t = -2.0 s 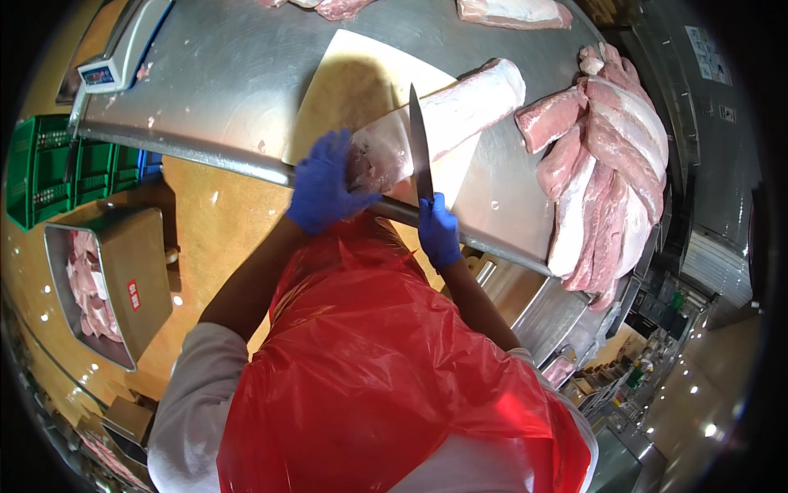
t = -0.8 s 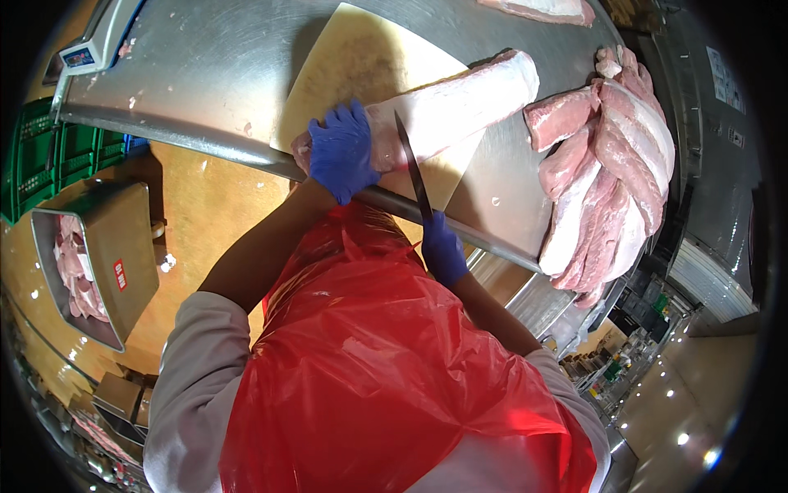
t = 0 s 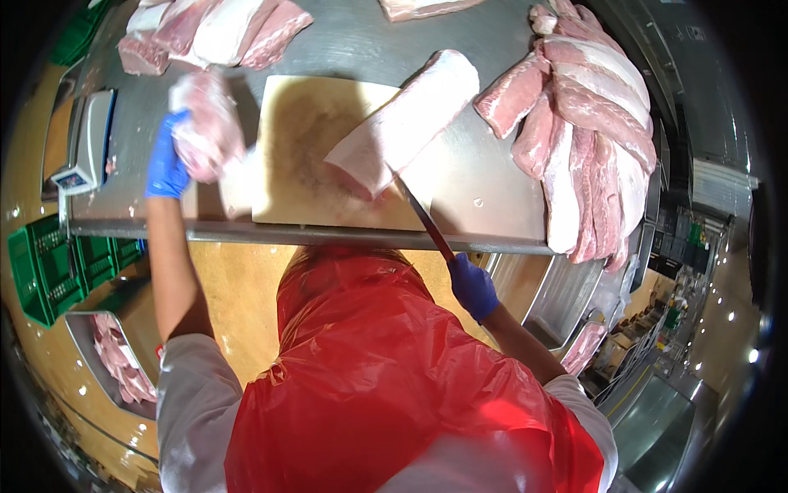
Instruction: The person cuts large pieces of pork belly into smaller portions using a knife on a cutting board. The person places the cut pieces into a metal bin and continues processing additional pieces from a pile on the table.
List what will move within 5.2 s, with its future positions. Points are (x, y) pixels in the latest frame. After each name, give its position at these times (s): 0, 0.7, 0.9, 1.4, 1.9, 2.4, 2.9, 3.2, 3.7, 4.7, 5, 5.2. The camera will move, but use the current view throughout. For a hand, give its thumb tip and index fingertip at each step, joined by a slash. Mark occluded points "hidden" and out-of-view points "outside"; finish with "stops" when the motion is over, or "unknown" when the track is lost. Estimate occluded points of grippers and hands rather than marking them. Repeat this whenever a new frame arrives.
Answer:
long butcher knife: (424, 218) (459, 171) (454, 181) (368, 152) (403, 167) (399, 175) (456, 203) (472, 198) (422, 185) (352, 151) (348, 157) (339, 157)
thick pork loin with white fat: (404, 123) (406, 105) (382, 121) (350, 138) (353, 126) (379, 95) (379, 95) (386, 82) (351, 140) (338, 142) (344, 140) (344, 139)
squarish pink pork chunk: (207, 123) (158, 170) stops
round fat-capped pork chunk: hidden hidden hidden hidden hidden (320, 158) (172, 37) (164, 98) stops
left hand: (183, 113)/(196, 106) (384, 138)/(371, 100) (353, 168)/(342, 119) (292, 203)/(245, 164) (359, 183)/(314, 139) (313, 174)/(284, 134) (218, 31)/(207, 31) (393, 117)/(369, 57) (324, 180)/(294, 126) (295, 193)/(268, 154) (320, 194)/(289, 151) (321, 196)/(287, 152)
right hand: (451, 265)/(458, 265) (456, 217)/(463, 218) (452, 228)/(462, 228) (404, 197)/(414, 191) (433, 200)/(440, 195) (428, 202)/(426, 191) (453, 245)/(460, 246) (462, 241)/(468, 242) (434, 236)/(443, 233) (388, 200)/(394, 188) (380, 205)/(386, 197) (376, 212)/(380, 198)

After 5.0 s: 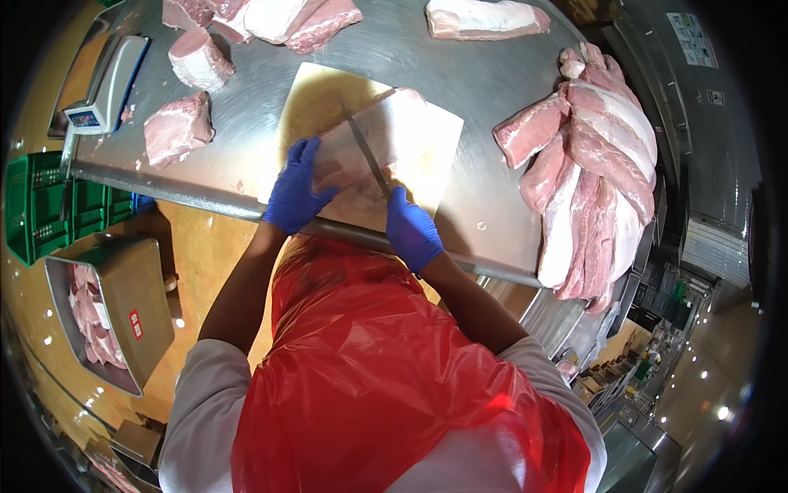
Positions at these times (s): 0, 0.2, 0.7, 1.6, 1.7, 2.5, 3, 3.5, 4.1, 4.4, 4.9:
long butcher knife: (369, 157) (361, 155) (363, 157) (348, 129) (365, 161) (466, 158) (494, 216) (495, 236) (506, 256) (502, 282) (500, 251)
thick pork loin with white fat: (369, 139) (370, 139) (362, 143) (383, 129) (390, 131) (390, 131) (383, 104) outside (205, 5) stops
long pork loin with pink tip: (486, 18) (486, 18) (486, 18) (486, 18) (486, 18) (486, 18) (486, 18) (486, 18) (507, 18) (494, 23) (483, 79)
left hand: (336, 187)/(315, 138) (336, 189)/(312, 139) (301, 171)/(294, 136) (341, 170)/(326, 131) (332, 160)/(317, 127) (268, 151)/(241, 138) (375, 125)/(368, 99) (250, 3)/(239, 3) (469, 44)/outside (456, 38)/outside (464, 95)/(450, 94)
right hand: (391, 209)/(398, 202) (385, 215)/(391, 203) (388, 218)/(394, 194) (371, 183)/(373, 169) (390, 209)/(392, 201) (446, 196)/(454, 191) (466, 248)/(465, 251) (469, 261)/(469, 259) (477, 275)/(476, 278) (473, 297)/(471, 301) (472, 271)/(470, 274)

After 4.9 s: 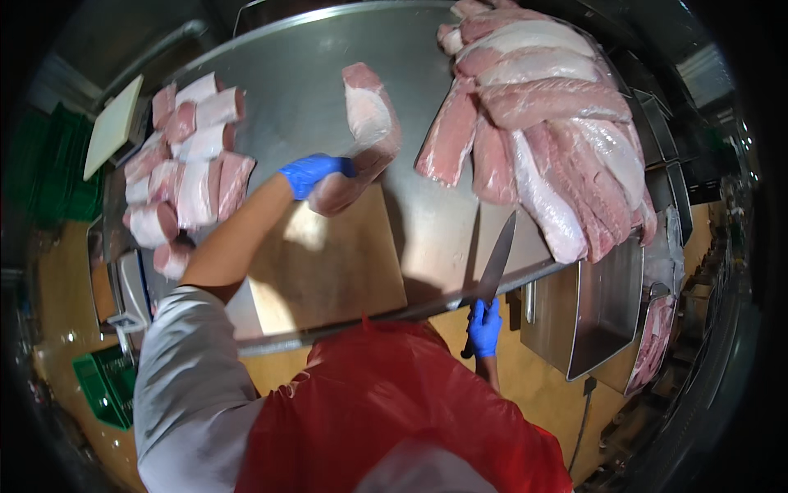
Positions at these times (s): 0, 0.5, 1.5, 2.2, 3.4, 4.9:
long butcher knife: (496, 265) (420, 264) (353, 280) (301, 245) (445, 259) (322, 283)
long pork loin with pink tip: (366, 138) (328, 250) (326, 249) (335, 225) (349, 203) (312, 277)
large oblong pink pork chunk: hidden hidden hidden (315, 275) (222, 262) (222, 262)
left hand: (350, 173)/(349, 174) (273, 329)/(231, 307) (325, 303)/(276, 268) (321, 299)/(281, 268) (338, 242)/(321, 196) (298, 335)/(271, 315)
right hand: (478, 301)/(480, 303) (428, 307)/(432, 306) (385, 312)/(393, 309) (344, 277)/(345, 270) (451, 302)/(459, 300) (368, 307)/(365, 302)

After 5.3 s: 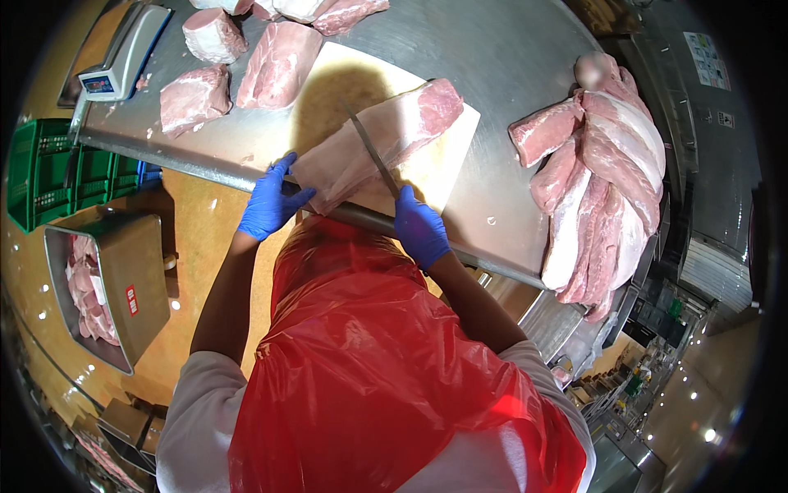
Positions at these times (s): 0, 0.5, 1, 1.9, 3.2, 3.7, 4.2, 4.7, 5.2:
long butcher knife: (376, 157) (375, 156) (377, 155) (393, 144) (426, 121) (425, 120) (425, 120) (426, 119) (444, 110)
right hand: (403, 208)/(405, 202) (402, 206)/(406, 199) (402, 205)/(406, 201) (412, 193)/(420, 183) (446, 162)/(452, 159) (444, 166)/(450, 161) (442, 164)/(451, 159) (443, 163)/(451, 160) (461, 151)/(468, 147)

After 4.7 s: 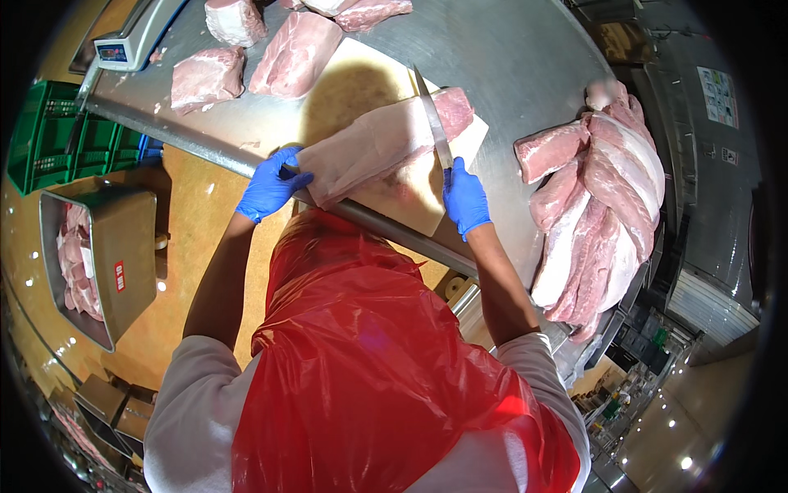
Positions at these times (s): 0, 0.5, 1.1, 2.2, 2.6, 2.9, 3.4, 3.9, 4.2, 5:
long butcher knife: (435, 126) (454, 118) (452, 121) (389, 141) (389, 138) (386, 143) (387, 140) (394, 154) (407, 168) (410, 203)
long pork loin with pink tip: (384, 143) (385, 142) (386, 142) (384, 142) (383, 143) (383, 142) (384, 142) (392, 137) (390, 137) (421, 120)
left hand: (308, 176)/(304, 150) (307, 176)/(304, 152) (308, 176)/(306, 153) (309, 176)/(304, 149) (308, 178)/(303, 150) (309, 177)/(303, 149) (348, 174)/(322, 119) (365, 183)/(345, 122) (365, 183)/(345, 124) (325, 149)/(323, 90)
right hand: (447, 170)/(456, 169) (465, 161)/(473, 158) (463, 163)/(471, 159) (403, 192)/(411, 189) (405, 192)/(412, 190) (406, 191)/(413, 190) (407, 192)/(413, 188) (418, 213)/(423, 210) (428, 223)/(434, 222) (438, 248)/(442, 245)

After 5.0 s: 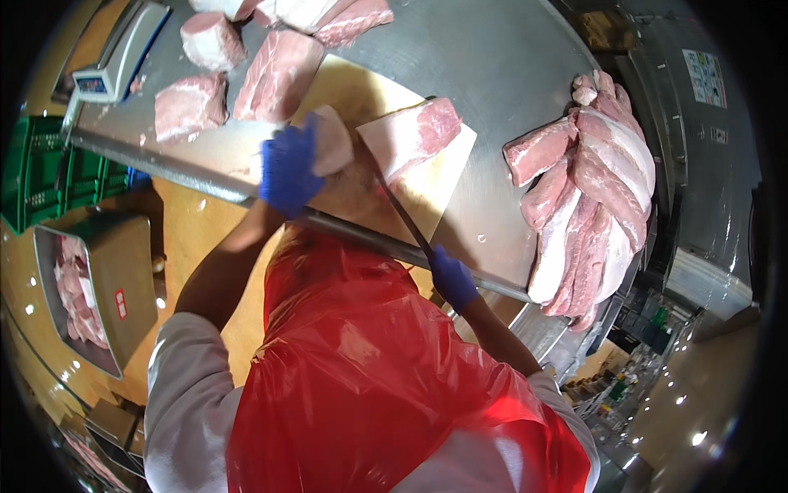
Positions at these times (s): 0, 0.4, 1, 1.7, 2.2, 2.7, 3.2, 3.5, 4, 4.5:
long butcher knife: (403, 216) (455, 148) (421, 104) (462, 213) (483, 201) (459, 189) (435, 135) (448, 155) (491, 205) (467, 167)
long pork loin with pink tip: (410, 137) (410, 137) (403, 135) (293, 14) outside outside outside outside outside hidden
squarish pink pork chunk: (191, 106) (191, 106) (191, 106) (191, 106) (191, 106) (191, 106) (191, 106) (186, 105) outside outside
flat oblong pork chunk: (318, 145) (251, 43) stops
small pink pork end trimming: hidden hidden (439, 108) (439, 108) (439, 134) (294, 178) hidden hidden hidden hidden
left hand: (316, 171)/(310, 112) (368, 99)/(353, 54) (403, 159)/(403, 109) (332, 12)/outside (453, 171)/(476, 151) (295, 157)/(294, 150) (89, 279)/(93, 273) (221, 81)/(203, 71) outside unknown
right hand: (433, 259)/(437, 256) (460, 195)/(468, 194) (441, 152)/(446, 144) (449, 255)/(455, 254) (463, 237)/(465, 238) (447, 227)/(448, 230) (432, 175)/(435, 178) (441, 196)/(445, 200) (471, 236)/(470, 243) (447, 208)/(448, 214)

